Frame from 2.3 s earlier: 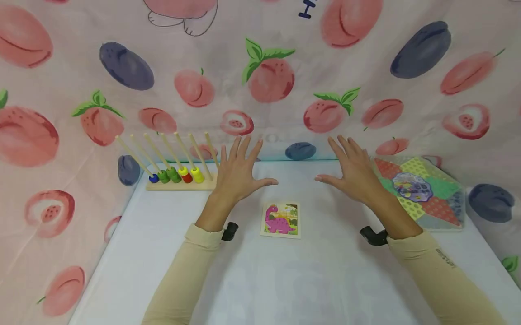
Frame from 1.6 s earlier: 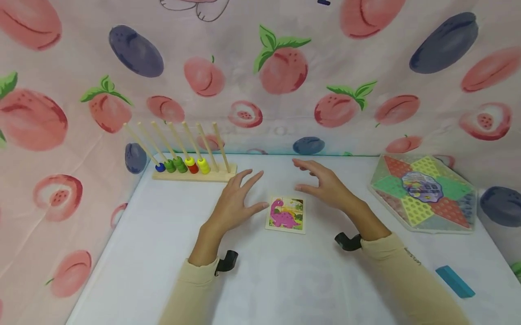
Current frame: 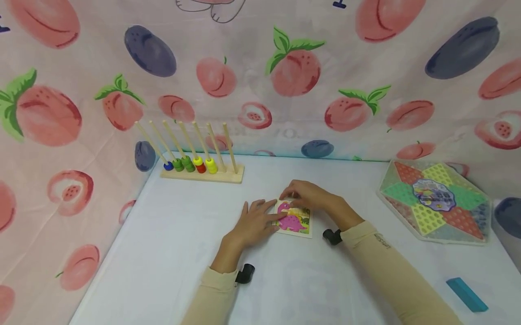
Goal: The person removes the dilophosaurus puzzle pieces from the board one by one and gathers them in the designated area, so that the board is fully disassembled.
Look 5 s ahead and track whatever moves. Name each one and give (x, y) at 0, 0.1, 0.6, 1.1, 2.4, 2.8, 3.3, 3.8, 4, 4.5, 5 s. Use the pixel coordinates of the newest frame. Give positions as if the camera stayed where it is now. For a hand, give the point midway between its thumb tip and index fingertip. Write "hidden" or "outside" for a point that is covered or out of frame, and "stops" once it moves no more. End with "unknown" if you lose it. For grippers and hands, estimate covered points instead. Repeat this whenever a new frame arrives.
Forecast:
puzzle piece with pink dinosaur head: (285, 207) (285, 207) (284, 206) (284, 205) (314, 185) (319, 190) (320, 190) (320, 190) (320, 191) (320, 190) hidden
right hand: (286, 203) (286, 203) (285, 203) (284, 204) (313, 182) (321, 188) (320, 189) (320, 191) (321, 192) (321, 188) (311, 181)

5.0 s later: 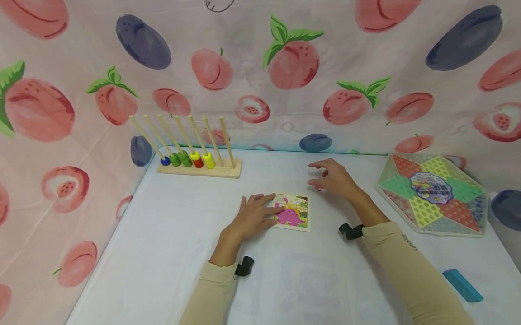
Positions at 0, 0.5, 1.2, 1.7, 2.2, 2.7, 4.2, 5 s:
pale puzzle piece with pink spot: (292, 200) (292, 200) (292, 200) (290, 200) (290, 199) (290, 199) (320, 172) (334, 181)
right hand: (310, 175) (292, 194) (288, 203) (287, 203) (288, 202) (287, 202) (314, 175) (332, 183)

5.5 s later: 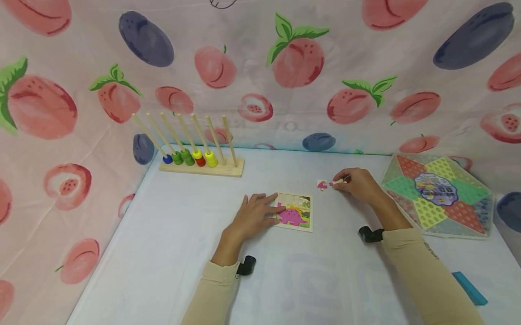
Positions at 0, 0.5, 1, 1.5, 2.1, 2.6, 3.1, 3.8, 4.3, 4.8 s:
right hand: (334, 184) (335, 184) (335, 184) (334, 182) (319, 186) (305, 202) (302, 208) stops

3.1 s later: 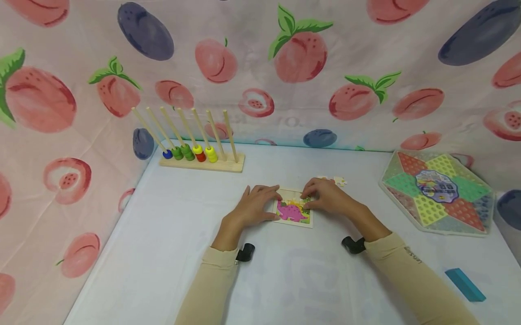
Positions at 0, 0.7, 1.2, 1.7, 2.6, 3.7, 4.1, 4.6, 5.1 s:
puzzle corner piece with dark foliage: (305, 198) (307, 198) (306, 198) (306, 198) (311, 184) (356, 182) stops
right hand: (303, 204) (303, 203) (303, 202) (303, 203) (309, 187) (356, 184) stops

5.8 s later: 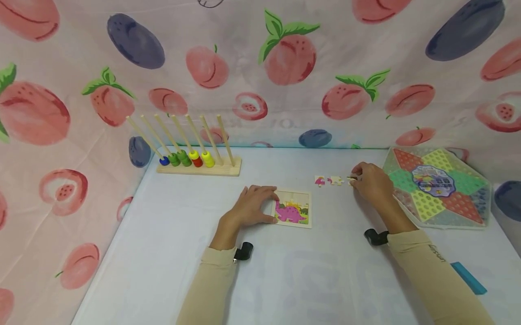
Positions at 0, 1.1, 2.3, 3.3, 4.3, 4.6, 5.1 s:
puzzle piece with pink dinosaur neck: (280, 207) (280, 207) (280, 207) (280, 205) (294, 190) (308, 183) (321, 186)
right hand: (353, 178) (330, 173) (285, 208) (283, 210) (294, 197) (307, 187) (324, 189)

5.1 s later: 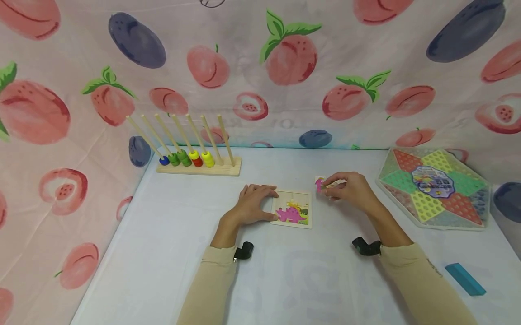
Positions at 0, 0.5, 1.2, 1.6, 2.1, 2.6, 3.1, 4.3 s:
right hand: (324, 189) (322, 197) (321, 195) (322, 194) (320, 191) (309, 186) (297, 200) (293, 210)

